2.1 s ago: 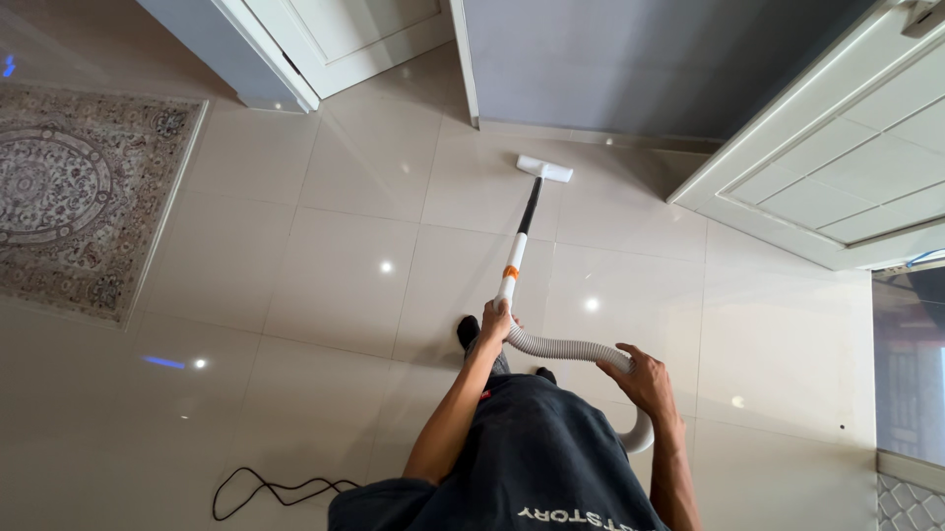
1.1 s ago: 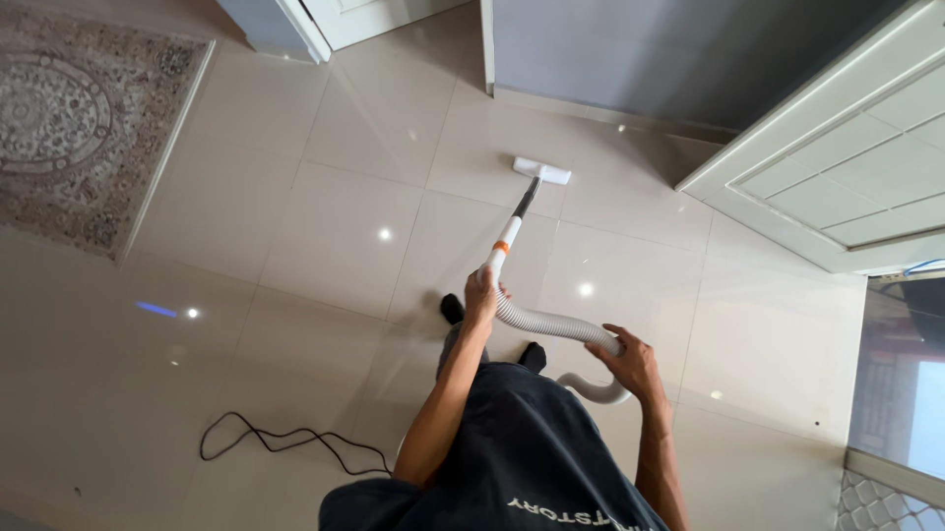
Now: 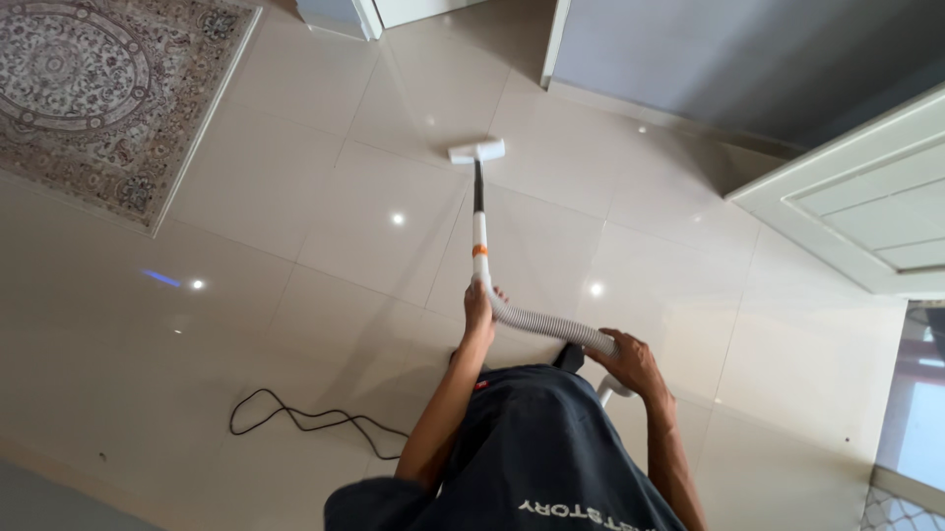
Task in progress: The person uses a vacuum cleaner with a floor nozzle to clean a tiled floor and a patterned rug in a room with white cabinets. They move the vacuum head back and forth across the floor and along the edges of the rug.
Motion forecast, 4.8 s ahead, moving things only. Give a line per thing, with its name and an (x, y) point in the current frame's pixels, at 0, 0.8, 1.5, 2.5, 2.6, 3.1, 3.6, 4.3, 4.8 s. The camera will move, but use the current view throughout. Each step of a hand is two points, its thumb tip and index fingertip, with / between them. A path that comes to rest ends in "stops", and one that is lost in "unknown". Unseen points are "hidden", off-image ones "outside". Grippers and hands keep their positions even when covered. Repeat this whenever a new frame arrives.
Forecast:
white and black vacuum wand with floor nozzle: (480, 218) (428, 214) (416, 178) (446, 92) (445, 86) (409, 68) (382, 50) (387, 33) (398, 2)
white ribbed vacuum hose: (569, 330) (496, 331) (480, 325) (524, 231) (519, 225) (471, 223) (409, 206) (419, 207) (417, 166)
left hand: (479, 279)/(485, 279) (434, 290)/(437, 291) (446, 254)/(421, 235) (483, 153)/(455, 139) (483, 146)/(452, 128) (421, 142)/(404, 114) (365, 125)/(361, 99) (352, 103)/(358, 75) (356, 66)/(356, 42)
right hand: (586, 351)/(600, 329) (503, 353)/(521, 332) (477, 346)/(492, 326) (504, 202)/(499, 204) (496, 202)/(491, 197) (471, 237)/(486, 222) (410, 218)/(428, 215) (426, 216)/(446, 214) (431, 161)/(451, 169)

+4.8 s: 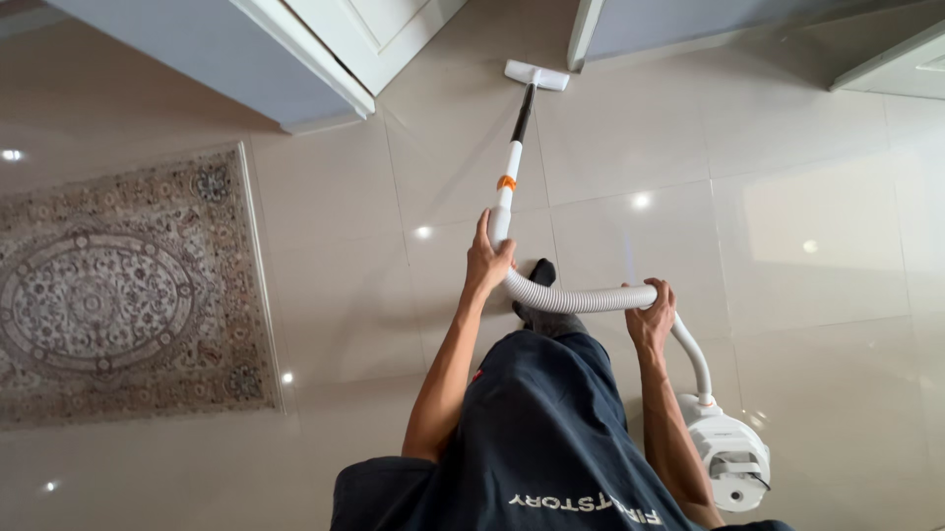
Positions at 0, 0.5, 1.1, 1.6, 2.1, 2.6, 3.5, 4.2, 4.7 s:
white and black vacuum wand with floor nozzle: (517, 148) (479, 121) (474, 89) (412, 126) (407, 120) (335, 171) (287, 213) (265, 165) (227, 104)
white ribbed vacuum hose: (605, 299) (558, 261) (550, 242) (442, 282) (429, 283) (391, 309) (340, 339) (295, 286) (222, 245)
white vacuum cleaner canister: (723, 454) (723, 454) (723, 454) (723, 454) (723, 454) (723, 454) (723, 454) (550, 353) (495, 317)
left hand: (510, 244)/(484, 211) (451, 216)/(426, 185) (457, 167)/(444, 156) (368, 182)/(376, 193) (379, 179)/(384, 187) (287, 234)/(292, 240) (248, 276)/(256, 282) (219, 223)/(225, 210) (178, 156)/(194, 151)
right hand: (623, 290)/(646, 285) (588, 232)/(610, 224) (582, 221)/(604, 210) (475, 264)/(487, 250) (451, 266)/(472, 265) (429, 290)/(452, 275) (373, 303)/(384, 290) (324, 267)/(334, 257) (252, 224)/(264, 217)

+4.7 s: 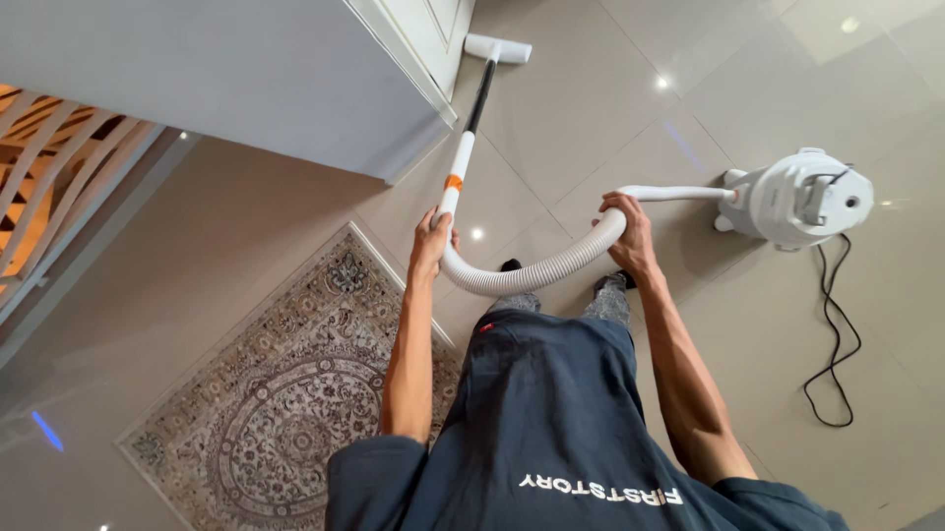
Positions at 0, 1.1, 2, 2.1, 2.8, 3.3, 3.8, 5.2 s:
white and black vacuum wand with floor nozzle: (468, 139) (466, 120) (470, 43) (472, 13) outside outside outside (510, 99)
white ribbed vacuum hose: (570, 261) (561, 209) (553, 146) (552, 122) (534, 97) (553, 107) (548, 146) (583, 216)
white vacuum cleaner canister: (799, 199) (741, 175) (729, 213) stops
left hand: (450, 215)/(448, 207) (445, 200)/(430, 189) (443, 128)/(439, 122) (443, 94)/(444, 93) (433, 56)/(436, 58) (474, 20)/(469, 13) (467, 67)/(456, 48) (491, 192)/(485, 197)
right hand: (592, 223)/(603, 208) (593, 165)/(604, 163) (603, 107)/(616, 110) (605, 95)/(619, 97) (576, 89)/(588, 97) (587, 123)/(597, 115) (582, 162)/(594, 149) (629, 220)/(636, 207)

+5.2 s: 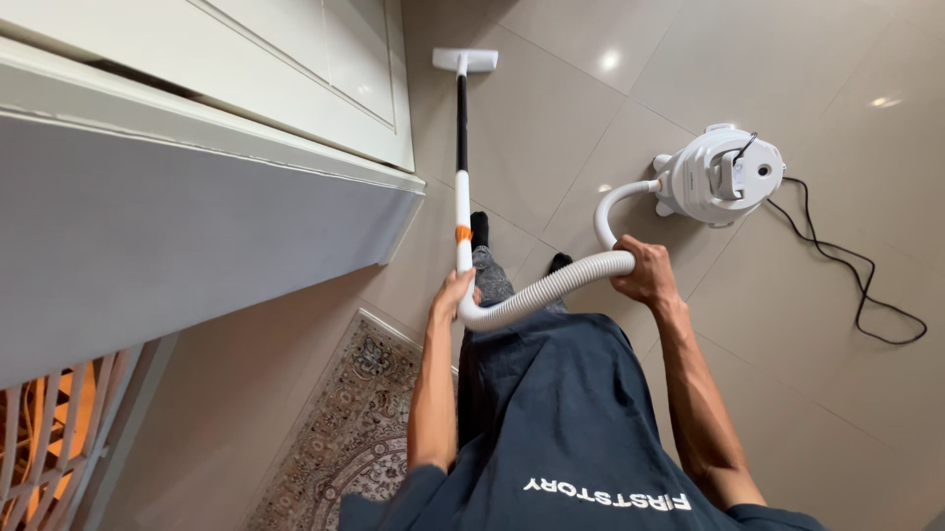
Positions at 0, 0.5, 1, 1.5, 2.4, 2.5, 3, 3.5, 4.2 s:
white and black vacuum wand with floor nozzle: (462, 174) (469, 163) (461, 208) (464, 281) (470, 345) (474, 339) (500, 373) (518, 374) (524, 402)
white ribbed vacuum hose: (569, 277) (584, 260) (573, 308) (575, 386) (571, 438) (571, 434) (626, 450) (662, 444) (672, 464)
left hand: (474, 267)/(471, 271) (489, 239)/(487, 247) (473, 285)/(475, 292) (477, 363)/(480, 365) (480, 428)/(487, 425) (483, 417)/(489, 413) (518, 453)/(526, 453) (549, 435)/(559, 431) (556, 452)/(569, 451)
right hand: (614, 268)/(616, 253) (628, 257)/(630, 245) (610, 299)/(610, 289) (617, 373)/(614, 358) (603, 427)/(596, 413) (606, 421)/(598, 407) (657, 435)/(648, 420) (688, 421)/(686, 412) (694, 446)/(695, 431)

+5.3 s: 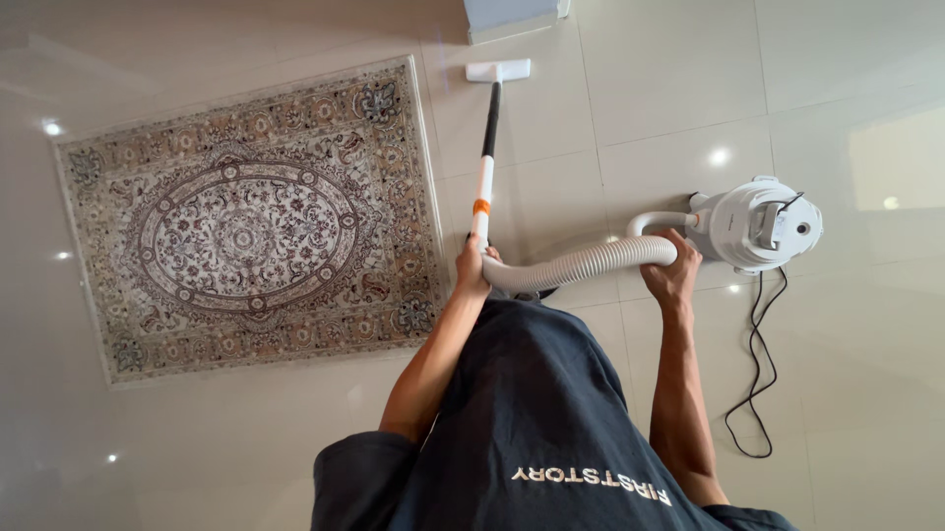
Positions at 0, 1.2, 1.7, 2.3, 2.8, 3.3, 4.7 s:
white and black vacuum wand with floor nozzle: (487, 161) (418, 232) (417, 203) (420, 225) (424, 261) (425, 305) (471, 404)
white ribbed vacuum hose: (602, 260) (528, 346) (523, 331) (518, 344) (527, 379) (522, 419) (591, 522)
left hand: (474, 231)/(484, 236) (423, 304)/(433, 311) (424, 260)/(436, 268) (430, 288)/(443, 298) (434, 329)/(447, 340) (429, 376)/(442, 383) (470, 458)/(484, 463)
right hand: (646, 252)/(648, 239) (571, 338)/(569, 327) (564, 340)/(567, 326) (560, 344)/(561, 331) (568, 377)/(568, 363) (547, 398)/(557, 393) (623, 509)/(625, 504)

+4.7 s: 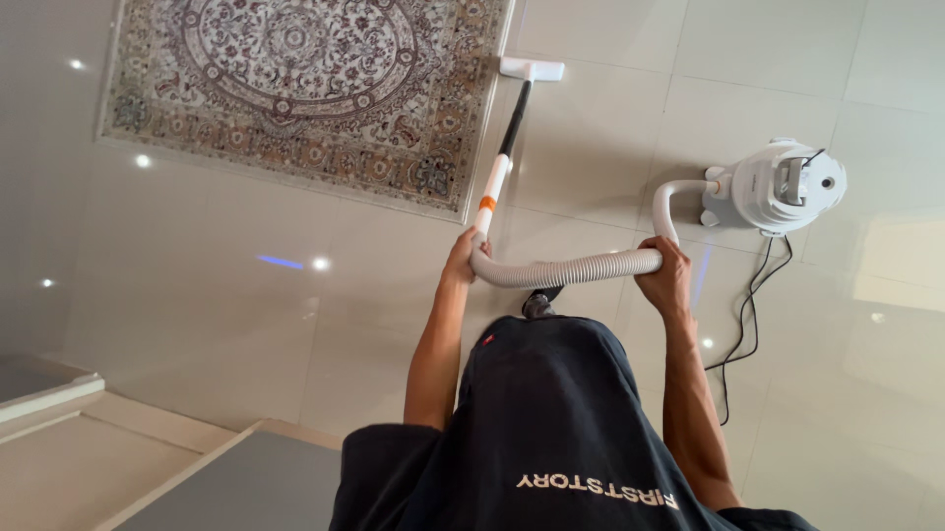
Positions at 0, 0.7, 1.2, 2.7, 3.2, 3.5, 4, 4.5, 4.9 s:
white and black vacuum wand with floor nozzle: (502, 159) (476, 288) (472, 291) (500, 190) (510, 139) (512, 108) (502, 7) outside outside
white ribbed vacuum hose: (598, 267) (571, 397) (560, 402) (589, 285) (601, 231) (601, 198) (582, 95) (542, 52) outside
left hand: (477, 220)/(489, 232) (450, 370)/(466, 379) (444, 364)/(455, 372) (476, 254)/(488, 267) (489, 204)/(503, 217) (490, 176)/(504, 189) (483, 68)/(493, 83) (441, 65)/(457, 81) outside
right hand: (637, 258)/(644, 247) (585, 374)/(599, 366) (595, 384)/(600, 372) (631, 272)/(634, 258) (648, 219)/(650, 205) (642, 186)/(647, 175) (624, 94)/(632, 83) (586, 35)/(589, 23) outside

